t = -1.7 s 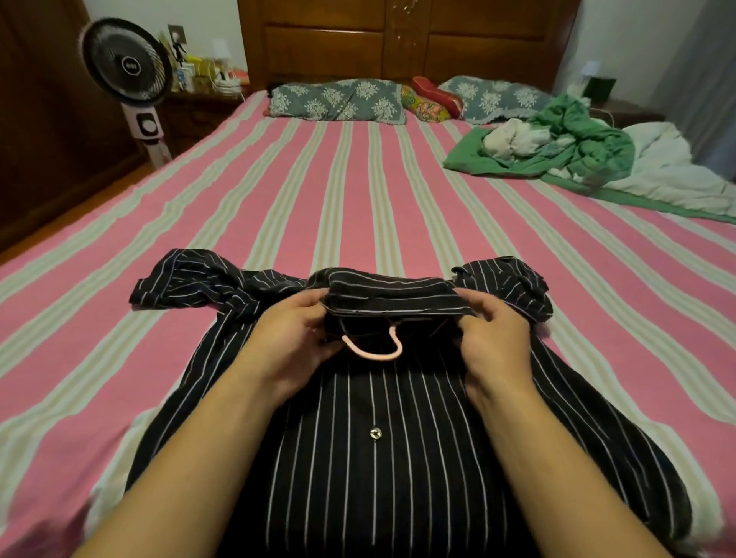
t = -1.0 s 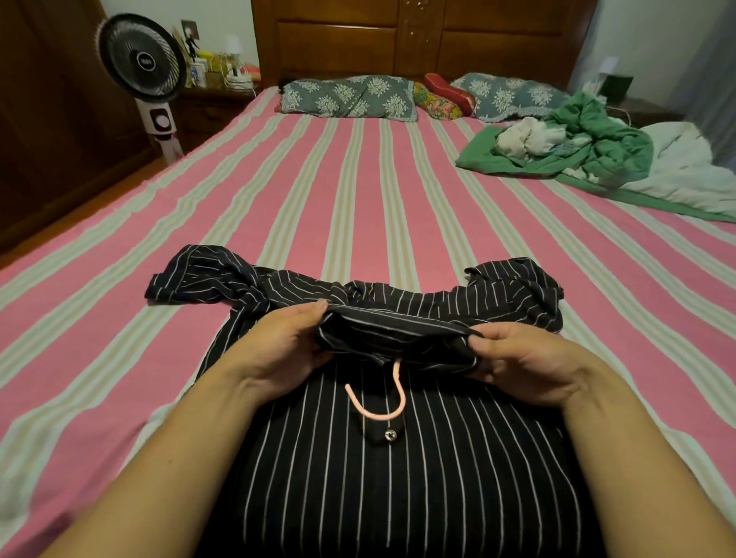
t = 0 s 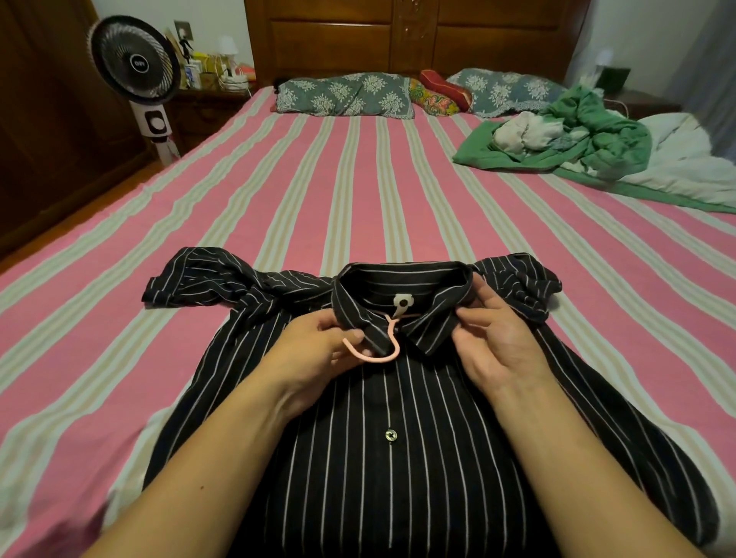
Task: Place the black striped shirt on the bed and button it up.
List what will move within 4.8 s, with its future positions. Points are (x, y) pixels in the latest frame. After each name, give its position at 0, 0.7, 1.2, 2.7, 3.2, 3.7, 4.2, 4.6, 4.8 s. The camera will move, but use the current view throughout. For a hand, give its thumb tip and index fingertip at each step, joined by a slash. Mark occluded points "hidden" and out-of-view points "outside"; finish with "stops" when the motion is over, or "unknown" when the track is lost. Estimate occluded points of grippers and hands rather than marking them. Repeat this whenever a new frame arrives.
black striped shirt: (389, 420) (391, 421) (390, 423) (399, 420) (388, 422) (387, 362) (379, 363) (386, 367) (385, 392)
pink plastic hanger: (391, 328) (393, 352) (393, 371) (364, 370) (370, 336) (388, 227) stops
left hand: (359, 339)/(373, 330) (350, 317)/(335, 319) (331, 365)/(370, 336) (407, 323)/(405, 309) (317, 351)/(331, 312) (329, 345)/(328, 316) (342, 354)/(338, 324) (332, 337)/(337, 314) (334, 336)/(347, 318)
right hand: (452, 316)/(460, 272) (459, 312)/(469, 307) (467, 362)/(441, 331) (624, 319)/(627, 303) (444, 330)/(438, 325) (558, 284)/(553, 271) (537, 281)/(520, 259) (632, 192)/(612, 164) (477, 398)/(442, 382)

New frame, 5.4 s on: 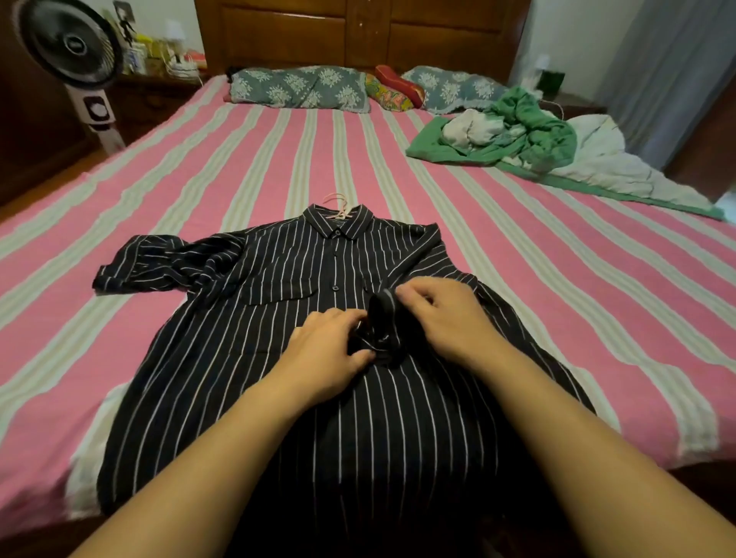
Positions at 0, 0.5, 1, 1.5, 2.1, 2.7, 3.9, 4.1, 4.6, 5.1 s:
black striped shirt: (345, 368) (321, 339) (370, 354) (347, 321) (364, 369) (367, 376) (375, 383) (381, 384) (385, 379) (383, 378)
left hand: (374, 350)/(370, 313) (418, 336)/(409, 290) (361, 367)/(383, 353) (391, 362)/(397, 362) (376, 317)/(392, 320) (387, 317)/(403, 329) (397, 337)/(399, 333) (393, 327)/(398, 326) (385, 323)/(395, 321) (386, 314)/(393, 313)
right hand: (397, 290)/(401, 313) (481, 246)/(454, 247) (446, 365)/(465, 379) (409, 368)/(408, 366) (422, 353)/(413, 343) (407, 337)/(394, 331) (413, 340)/(394, 329) (414, 337)/(388, 320) (412, 334)/(392, 317) (413, 320)/(393, 306)

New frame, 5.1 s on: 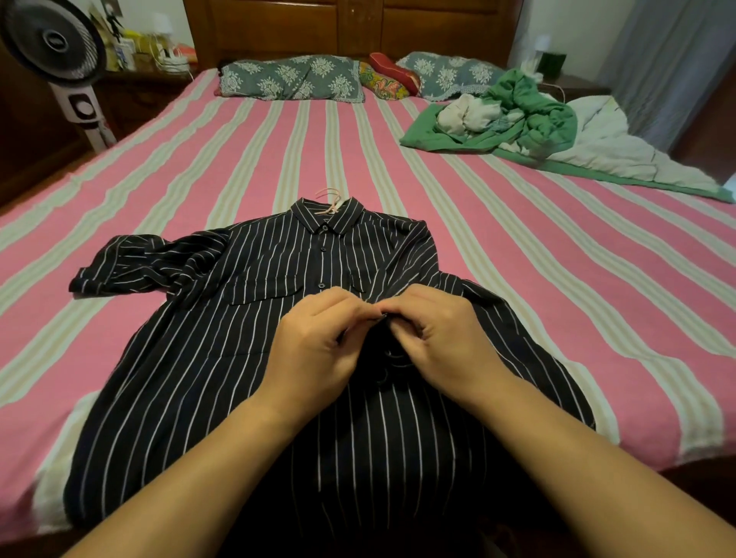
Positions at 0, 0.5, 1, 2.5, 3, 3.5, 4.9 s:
black striped shirt: (362, 380) (313, 366) (305, 322) (319, 378) (292, 404) (277, 389) (245, 420)
left hand: (365, 312)/(373, 311) (248, 311)/(261, 291) (109, 268)/(102, 284) (229, 381)/(259, 360) (191, 406)/(216, 394) (98, 419)/(138, 397) (189, 395)/(176, 388)
right hand: (395, 317)/(373, 303) (335, 293)/(373, 329) (162, 308)/(188, 287) (332, 367)/(289, 343) (273, 375)/(251, 366) (251, 344)/(246, 353) (196, 369)/(195, 371)

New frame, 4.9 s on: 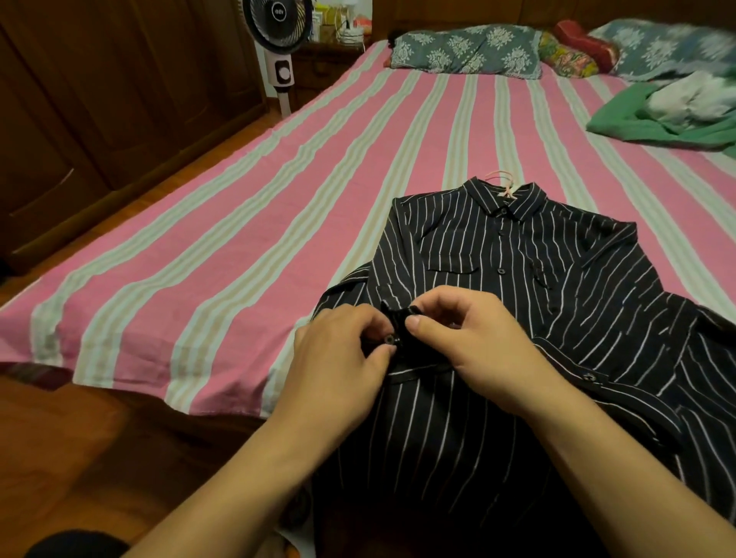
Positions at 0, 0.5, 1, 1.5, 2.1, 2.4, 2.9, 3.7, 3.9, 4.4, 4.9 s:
black striped shirt: (449, 385) (514, 333) (519, 327) (521, 326) (510, 341) (514, 338) (518, 335) (477, 373) (551, 332) (538, 366) (494, 319)
left hand: (394, 345)/(393, 335) (387, 333)/(391, 325) (392, 325)/(376, 318) (388, 332)/(377, 325) (390, 329)/(380, 325) (384, 330)/(367, 323) (389, 336)/(384, 321) (386, 300)/(396, 298) (382, 351)/(419, 301) (460, 318)/(422, 337) (449, 238)/(444, 230)
right hand: (407, 322)/(407, 324) (399, 328)/(404, 326) (404, 327)/(401, 320) (400, 331)/(395, 326) (397, 337)/(399, 326) (399, 332)/(398, 327) (403, 337)/(407, 336) (420, 301)/(414, 293) (440, 352)/(424, 327) (581, 284)/(563, 291) (550, 209)/(558, 216)

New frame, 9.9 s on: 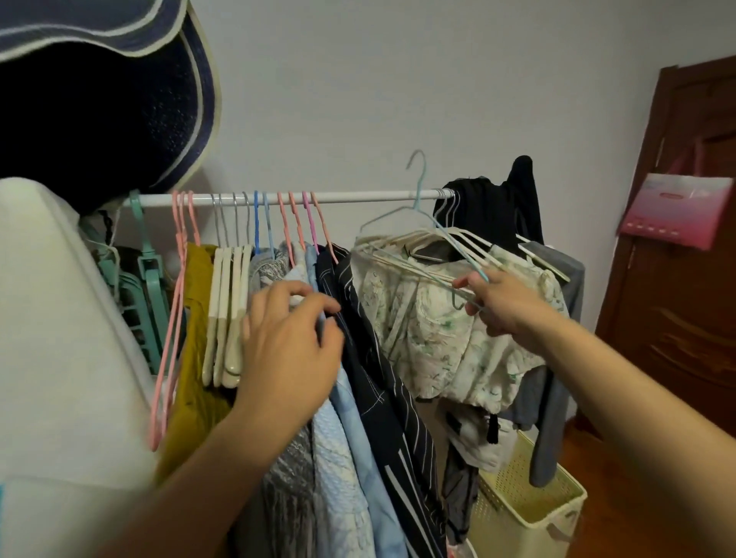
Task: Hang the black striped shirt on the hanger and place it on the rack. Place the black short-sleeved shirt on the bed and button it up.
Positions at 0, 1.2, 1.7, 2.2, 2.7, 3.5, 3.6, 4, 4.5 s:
light blue wire hanger: (420, 242) (448, 266) (411, 242) (384, 263) (664, 549) hidden hidden hidden hidden
left hand: (330, 316)/(340, 309) (361, 312)/(362, 289) (383, 346)/(387, 327) (377, 348)/(382, 329) outside/(649, 545) unknown
right hand: (471, 272)/(454, 286) (556, 319)/(529, 325) (477, 276)/(470, 283) (442, 311)/(430, 304) outside unknown

